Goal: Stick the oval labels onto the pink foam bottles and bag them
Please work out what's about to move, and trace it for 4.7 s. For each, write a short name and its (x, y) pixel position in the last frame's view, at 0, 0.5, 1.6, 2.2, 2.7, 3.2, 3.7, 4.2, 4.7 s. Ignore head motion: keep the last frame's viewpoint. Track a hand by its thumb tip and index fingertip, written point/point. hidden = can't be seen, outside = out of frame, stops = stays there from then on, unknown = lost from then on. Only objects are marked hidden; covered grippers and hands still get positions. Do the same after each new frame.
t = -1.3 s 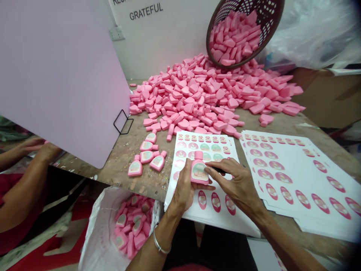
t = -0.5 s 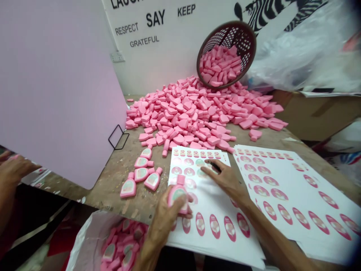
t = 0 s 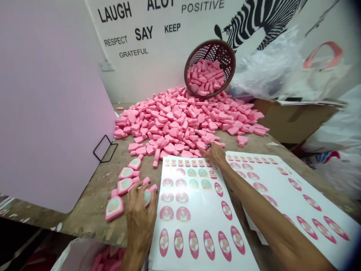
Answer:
small black hand tool: (209, 146) (208, 147) (219, 182) (221, 181) (217, 182) (236, 179) (220, 202) (217, 205) (217, 204)
pink foam bottle: hidden (203, 148) (201, 187) (201, 187) (201, 185) (200, 187) (197, 202) stops
green oval label: (206, 184) (206, 184) (206, 184) (206, 184) (208, 179) (216, 176) (199, 202) (197, 204) (197, 204)
left hand: (153, 192)/(151, 185) (182, 190)/(185, 195) (208, 180)/(203, 184) (207, 180)/(203, 185) (205, 178)/(203, 183) (199, 175)/(202, 183) (183, 190)/(202, 195) (180, 189)/(203, 196) (180, 189)/(203, 194)
right hand: (201, 149)/(208, 145) (199, 148)/(207, 148) (214, 180)/(215, 183) (215, 179)/(216, 183) (211, 181)/(214, 181) (224, 175)/(225, 175) (206, 201)/(204, 192) (203, 202)/(202, 196) (203, 202)/(202, 197)

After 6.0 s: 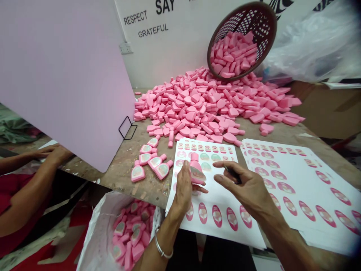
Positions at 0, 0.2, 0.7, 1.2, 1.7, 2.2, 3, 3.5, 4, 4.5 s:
small black hand tool: (232, 175) (224, 178) (224, 178) (222, 176) (228, 176) (224, 181) (223, 181) (223, 181) (221, 182) (214, 172)
pink foam bottle: (196, 170) (197, 171) (200, 173) (203, 174) (204, 178) (202, 175) (201, 175) (201, 175) (199, 175) (201, 181)
green oval label: (198, 174) (198, 175) (202, 174) (203, 175) (211, 173) (204, 176) (203, 176) (202, 177) (202, 177) (200, 183)
left hand: (186, 162)/(197, 168) (188, 162)/(195, 165) (187, 162)/(206, 168) (192, 163)/(210, 172) (192, 164)/(212, 174) (189, 164)/(210, 172) (188, 163)/(209, 170) (189, 163)/(208, 171) (206, 179)/(207, 172) (214, 192)/(211, 176)
right hand: (213, 175)/(214, 167) (205, 176)/(208, 176) (208, 175)/(212, 183) (209, 174)/(211, 182) (217, 174)/(219, 183) (211, 179)/(213, 186) (209, 179)/(212, 185) (208, 179)/(211, 186) (207, 181)/(210, 186) (199, 175)/(203, 165)

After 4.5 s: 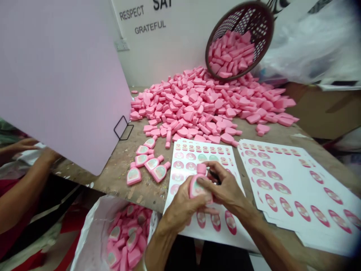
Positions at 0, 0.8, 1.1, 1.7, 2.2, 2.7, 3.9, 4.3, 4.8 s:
small black hand tool: (214, 176) (243, 153) (229, 169) (218, 167) (219, 167) (220, 167) (221, 177) (219, 176) (215, 169)
pink foam bottle: (200, 186) (146, 182) stops
pink foam bottle: hidden (220, 159) (201, 198) (197, 173) (198, 173) (196, 172) (198, 174) (198, 174) (205, 184)
green oval label: (199, 187) (146, 182) stops
green oval label: hidden (206, 166) (206, 166) (206, 166) (206, 166) (205, 167) (200, 176) (200, 176) (205, 187)
left hand: (214, 198)/(211, 181) (189, 170)/(185, 159) (210, 188)/(210, 193) (203, 168)/(199, 166) (205, 169)/(203, 170) (202, 166)/(198, 167) (186, 162)/(203, 165) (202, 169)/(205, 167) (216, 194)/(210, 181)
right hand: (199, 180)/(202, 168) (232, 161)/(228, 155) (219, 171)/(213, 170) (213, 165)/(214, 167) (214, 165)/(215, 168) (212, 166)/(218, 168) (208, 173)/(206, 171) (207, 173)/(204, 171) (203, 170)/(205, 159)

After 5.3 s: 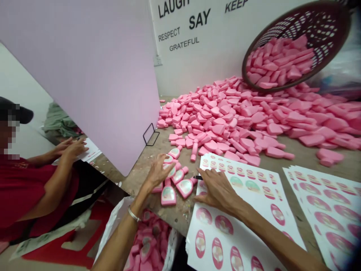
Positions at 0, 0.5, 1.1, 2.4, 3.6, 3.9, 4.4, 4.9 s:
small black hand tool: (199, 178) (179, 185) (178, 226) (275, 223) (279, 197) (281, 198) (276, 194) (301, 196)
pink foam bottle: (186, 187) (174, 195) hidden hidden hidden hidden hidden hidden
pink foam bottle: (168, 195) (158, 210) hidden hidden hidden hidden hidden hidden
pink foam bottle: (166, 164) (150, 180) hidden hidden hidden hidden hidden hidden
pink foam bottle: hidden hidden hidden (222, 204) (251, 189) (250, 188) (250, 188) (249, 185)
labelled pink foam bottle: (157, 187) (137, 194) hidden hidden hidden hidden hidden hidden
labelled pink foam bottle: (178, 176) (155, 193) hidden hidden hidden hidden hidden hidden
labelled pink foam bottle: (174, 154) (166, 175) hidden hidden hidden hidden hidden hidden
green oval label: (186, 187) (174, 194) hidden hidden hidden hidden hidden hidden
green oval label: (168, 195) (159, 210) hidden hidden hidden hidden hidden hidden
green oval label: (166, 166) (150, 180) hidden hidden hidden hidden hidden hidden
green oval label: (252, 186) (252, 186) (252, 186) (252, 186) (252, 186) (252, 186) (258, 191) (268, 186)
left hand: (174, 163)/(172, 158) (170, 164)/(174, 165) (130, 204)/(135, 206) (231, 199)/(229, 204) (265, 184)/(257, 186) (264, 184)/(256, 186) (264, 183)/(255, 186) (260, 180)/(254, 181)
right hand: (196, 198)/(197, 172) (178, 195)/(175, 177) (181, 229)/(177, 228) (264, 219)/(262, 208) (274, 192)/(273, 195) (271, 192)/(274, 196) (268, 192)/(272, 194) (285, 190)/(288, 195)

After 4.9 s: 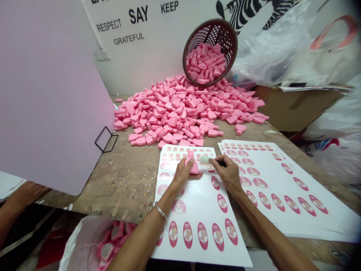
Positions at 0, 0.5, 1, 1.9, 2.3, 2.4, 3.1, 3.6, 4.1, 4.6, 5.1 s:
small black hand tool: (221, 161) (214, 181) (213, 186) (222, 165) (208, 143) (206, 139) (217, 153) (210, 160) (176, 145) (174, 150) (220, 168)
pink foam bottle: (192, 164) (190, 175) (189, 177) (185, 183) (143, 178) (138, 177) (135, 169) stops
pink foam bottle: hidden hidden hidden hidden hidden hidden (209, 146) (199, 157) (187, 174) stops
green oval label: (205, 160) (193, 175) (191, 178) (186, 184) (145, 179) (141, 179) (135, 169) stops
left hand: (196, 158)/(195, 160) (176, 166)/(196, 172) (175, 168)/(195, 173) (194, 190)/(193, 180) (145, 174)/(146, 178) (140, 172)/(140, 175) (167, 170)/(163, 163) (162, 178)/(156, 166) (196, 218)/(195, 212) (194, 215)/(194, 207) (161, 168)/(159, 162)
right hand: (212, 160)/(215, 163) (198, 176)/(196, 172) (196, 180)/(195, 175) (202, 173)/(209, 159) (201, 147)/(204, 142) (200, 143)/(203, 140) (210, 151)/(212, 156) (199, 164)/(204, 158) (172, 146)/(174, 144) (171, 152)/(176, 155) (213, 164)/(214, 168)

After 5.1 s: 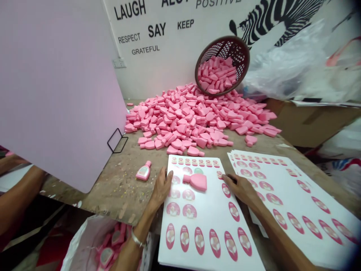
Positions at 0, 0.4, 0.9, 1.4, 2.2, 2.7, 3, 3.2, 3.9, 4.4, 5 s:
small black hand tool: (231, 178) (226, 176) (217, 181) (209, 170) (209, 169) (222, 170) (221, 186) (222, 191) (216, 187) (214, 174) (205, 147)
pink foam bottle: (196, 181) (196, 181) (187, 184) (191, 173) (191, 173) (191, 173) (195, 181) (195, 184) (195, 184) (197, 190) (153, 171)
green oval label: (199, 172) (199, 172) (199, 172) (199, 172) (199, 169) (205, 167) (201, 185) (199, 190) (197, 189) (197, 194) (154, 169)
left hand: (171, 172)/(168, 166) (175, 172)/(173, 167) (190, 176)/(190, 179) (199, 166)/(195, 169) (197, 165)/(194, 169) (188, 162)/(195, 169) (185, 169)/(202, 177) (183, 172)/(204, 182) (187, 174)/(201, 178) (209, 201)/(205, 189) (158, 166)/(155, 161)
right hand: (224, 173)/(224, 178) (214, 181)/(217, 168) (208, 180)/(205, 180) (207, 169)/(207, 170) (204, 168)/(208, 169) (210, 166)/(210, 166) (206, 181)/(202, 179) (205, 186)/(202, 182) (203, 185)/(201, 182) (201, 183)/(205, 166) (200, 150)/(204, 152)

